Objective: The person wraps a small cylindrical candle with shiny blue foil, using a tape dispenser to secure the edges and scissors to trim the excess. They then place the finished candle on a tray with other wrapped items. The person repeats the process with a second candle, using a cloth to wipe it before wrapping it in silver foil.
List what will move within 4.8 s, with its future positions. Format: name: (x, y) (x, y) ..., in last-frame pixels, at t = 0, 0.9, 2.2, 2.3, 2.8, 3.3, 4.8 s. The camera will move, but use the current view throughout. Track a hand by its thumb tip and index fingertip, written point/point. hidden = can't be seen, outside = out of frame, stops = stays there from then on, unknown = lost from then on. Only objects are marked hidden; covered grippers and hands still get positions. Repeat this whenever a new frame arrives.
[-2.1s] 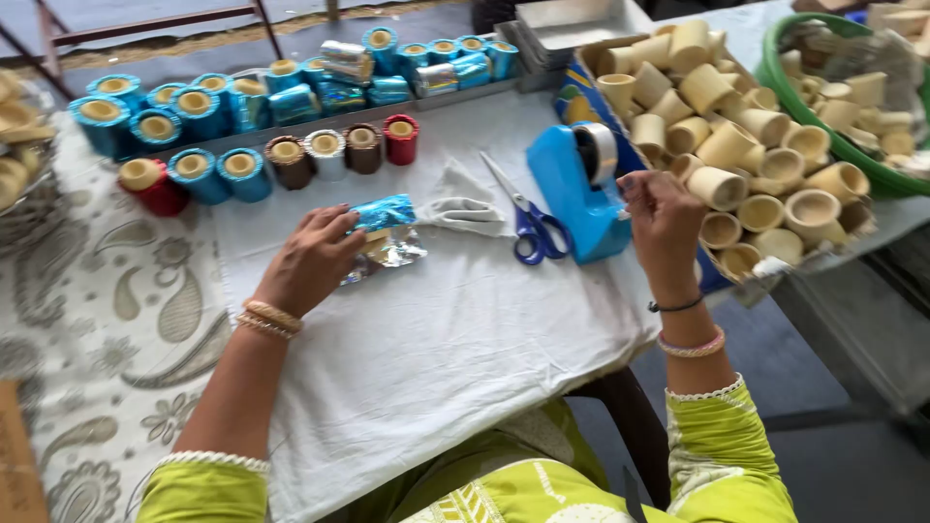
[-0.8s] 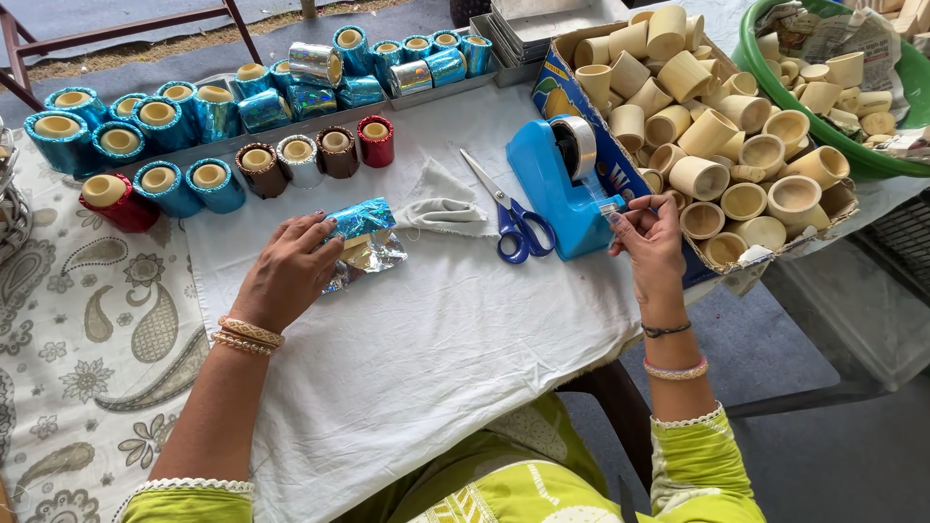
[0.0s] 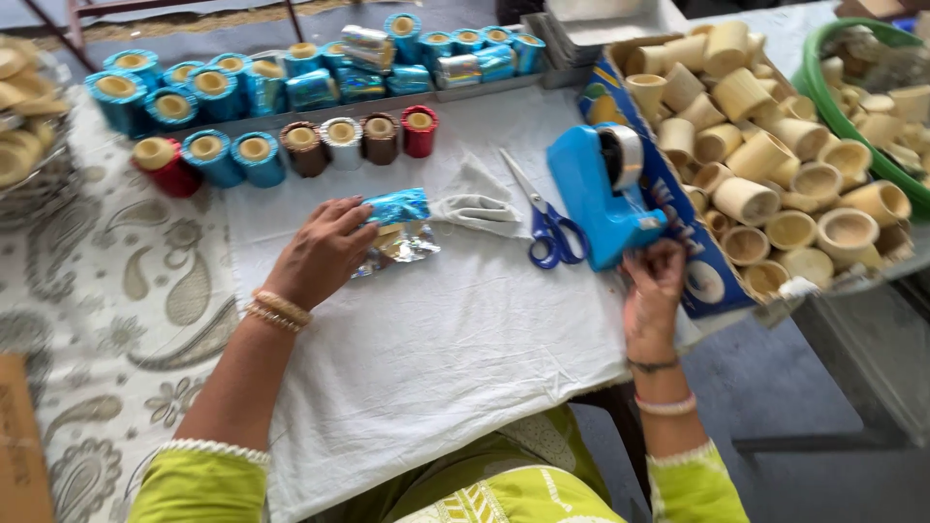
left hand: (367, 247)/(375, 227) (373, 245)/(379, 228) (375, 243)/(377, 229) (371, 246)/(377, 228) (374, 246)/(376, 225) (382, 247)/(376, 228) (366, 217)/(368, 209)
right hand: (629, 255)/(654, 250) (395, 230)/(387, 207) (410, 233)/(410, 192) (418, 241)/(414, 186) (415, 243)/(418, 219) (406, 240)/(400, 225) (396, 212)/(393, 195)

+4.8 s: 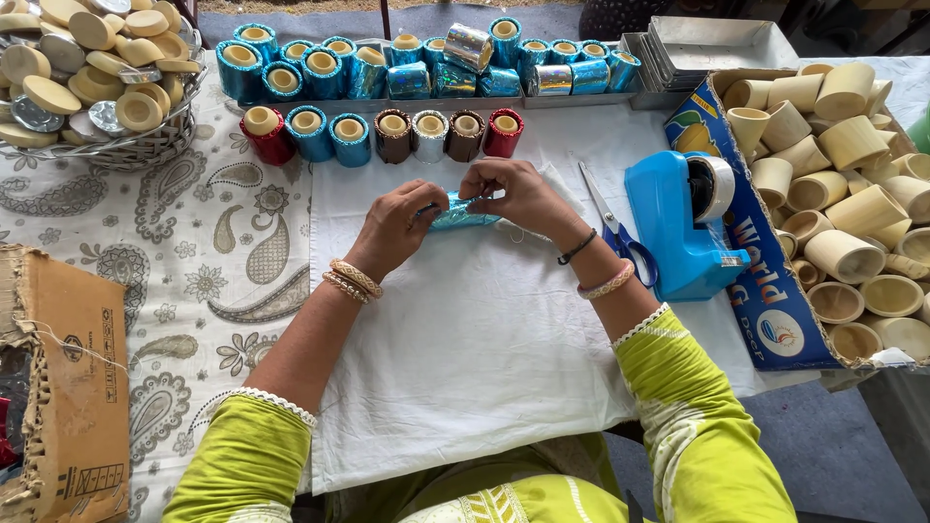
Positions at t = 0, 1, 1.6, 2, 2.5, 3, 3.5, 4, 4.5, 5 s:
wooden cylinder in shiny blue foil: (458, 214) (456, 212) (457, 213) (462, 210) (458, 209) (457, 210) (458, 207) (457, 208) (437, 219) (440, 218)
right hand: (466, 212)/(466, 195) (454, 213)/(454, 195) (454, 213)/(452, 197) (515, 191)/(509, 167) (737, 244)/(739, 240) (729, 242)/(734, 242) (732, 262)/(756, 257) (608, 277)/(625, 265) (452, 220)/(450, 204) (446, 214)/(446, 195)

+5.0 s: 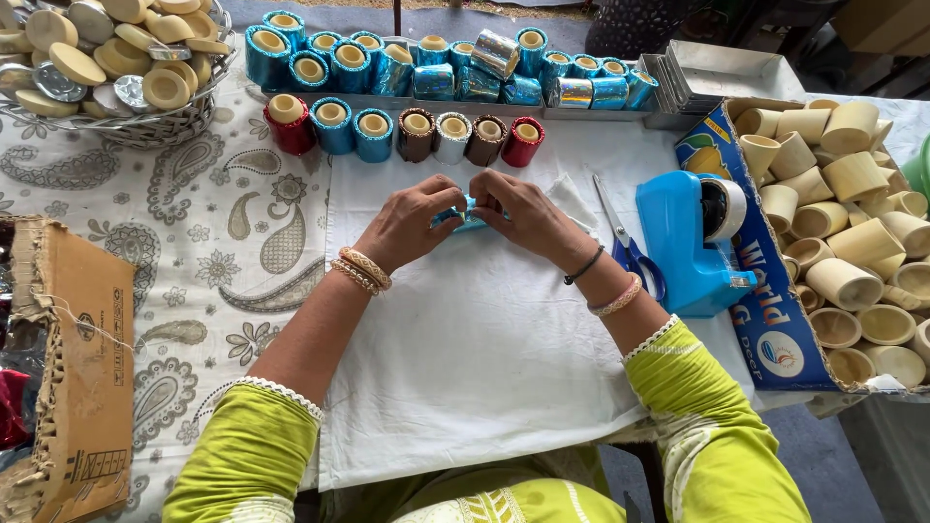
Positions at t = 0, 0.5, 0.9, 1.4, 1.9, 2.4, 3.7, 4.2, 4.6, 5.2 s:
wooden cylinder in shiny blue foil: (466, 216) (472, 214) (476, 210) (475, 205) (472, 216) (470, 221) (487, 220) stops
left hand: (462, 223)/(462, 209) (463, 224)/(467, 207) (462, 226)/(460, 207) (447, 219)/(460, 197) (444, 200)/(467, 193) (480, 230)/(463, 160) (484, 201)/(483, 172) (492, 219)/(478, 162) (487, 220)/(480, 166) (483, 215)/(480, 176)
right hand: (472, 213)/(475, 194) (470, 213)/(473, 197) (491, 197)/(484, 186) (505, 179)/(498, 155) (503, 199)/(493, 167) (483, 216)/(482, 165) (492, 218)/(491, 188) (493, 201)/(496, 181) (509, 173)/(515, 157) (499, 215)/(514, 175)

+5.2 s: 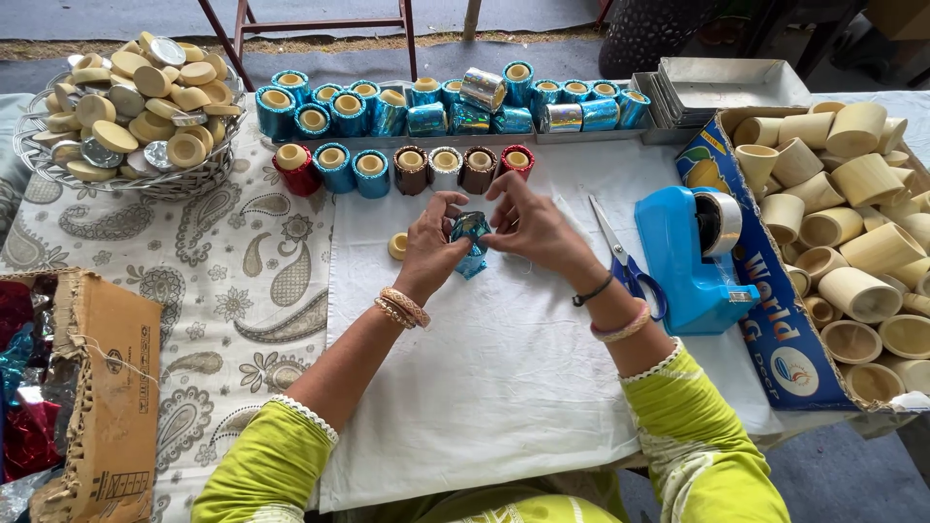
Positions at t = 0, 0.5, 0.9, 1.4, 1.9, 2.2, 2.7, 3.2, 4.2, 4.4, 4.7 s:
left hand: (470, 238)/(464, 201) (470, 232)/(471, 206) (465, 230)/(472, 210) (471, 228)/(471, 202) (468, 226)/(469, 199) (465, 225)/(468, 195) (458, 222)/(460, 192) (470, 249)/(446, 244) (459, 242)/(464, 227) stops
right hand: (482, 238)/(493, 199) (477, 233)/(480, 206) (494, 225)/(484, 201) (504, 205)/(500, 186) (475, 234)/(470, 213) (472, 230)/(471, 216) (472, 233)/(473, 224) (473, 233)/(475, 222) (476, 219)/(472, 208) (472, 223)/(465, 213) (473, 225)/(462, 212)

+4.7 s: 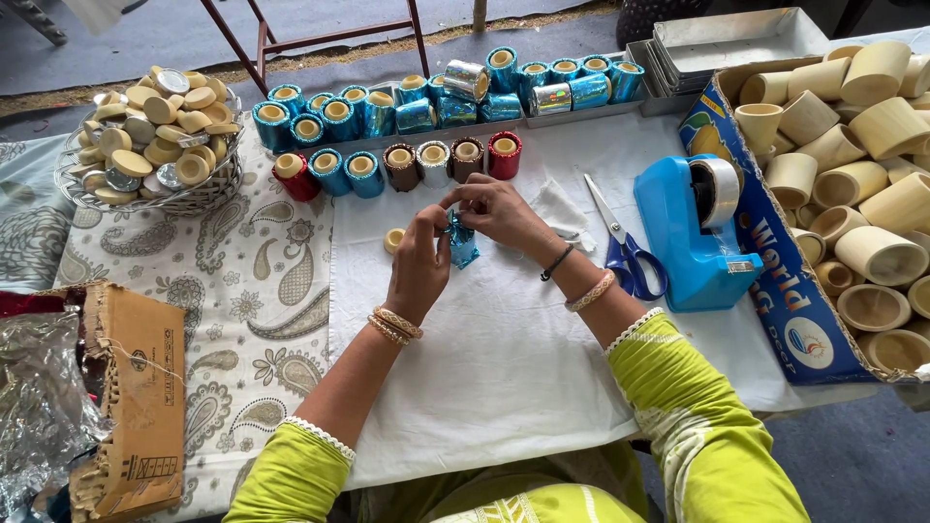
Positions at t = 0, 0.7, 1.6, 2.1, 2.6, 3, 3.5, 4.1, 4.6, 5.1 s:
left hand: (450, 235)/(440, 219) (449, 236)/(436, 206) (454, 237)/(454, 216) (452, 239)/(446, 208) (452, 237)/(454, 210) (449, 238)/(455, 216) (456, 251)/(457, 236) (457, 258)/(456, 232) (454, 255)/(455, 228) (449, 254)/(451, 228)
right hand: (458, 215)/(445, 204) (459, 228)/(453, 221) (463, 212)/(458, 208) (461, 226)/(457, 215) (466, 214)/(463, 208) (461, 228)/(460, 208) (462, 226)/(465, 200) (733, 194)/(726, 195) (729, 240)/(742, 240) (742, 253)/(765, 244)

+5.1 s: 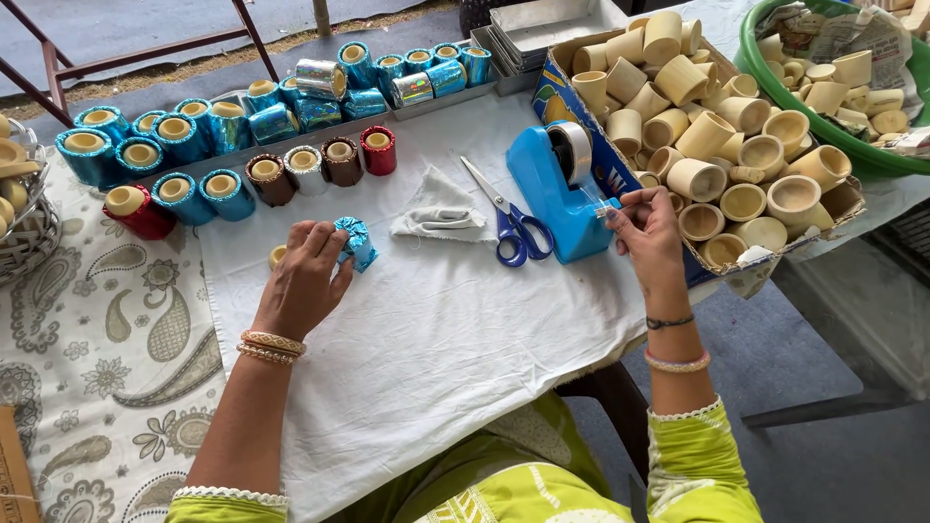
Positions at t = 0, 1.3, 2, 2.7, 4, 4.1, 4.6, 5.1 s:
wooden cylinder in shiny blue foil: (355, 243) (358, 243) (365, 244) (364, 244) (359, 243) (357, 244) (357, 236) (344, 210)
left hand: (350, 261)/(346, 235) (356, 256)/(353, 238) (358, 256)/(354, 236) (360, 256)/(357, 236) (360, 258)/(337, 226) (364, 257)/(335, 222) (372, 250)/(344, 224) (330, 233)/(317, 207)
right hand: (610, 211)/(626, 200) (364, 217)/(361, 215) (357, 219)/(354, 215) (358, 220)/(357, 217) (358, 227)/(360, 200) (363, 213)/(362, 211) (374, 182)/(364, 201) (357, 235)/(345, 171)

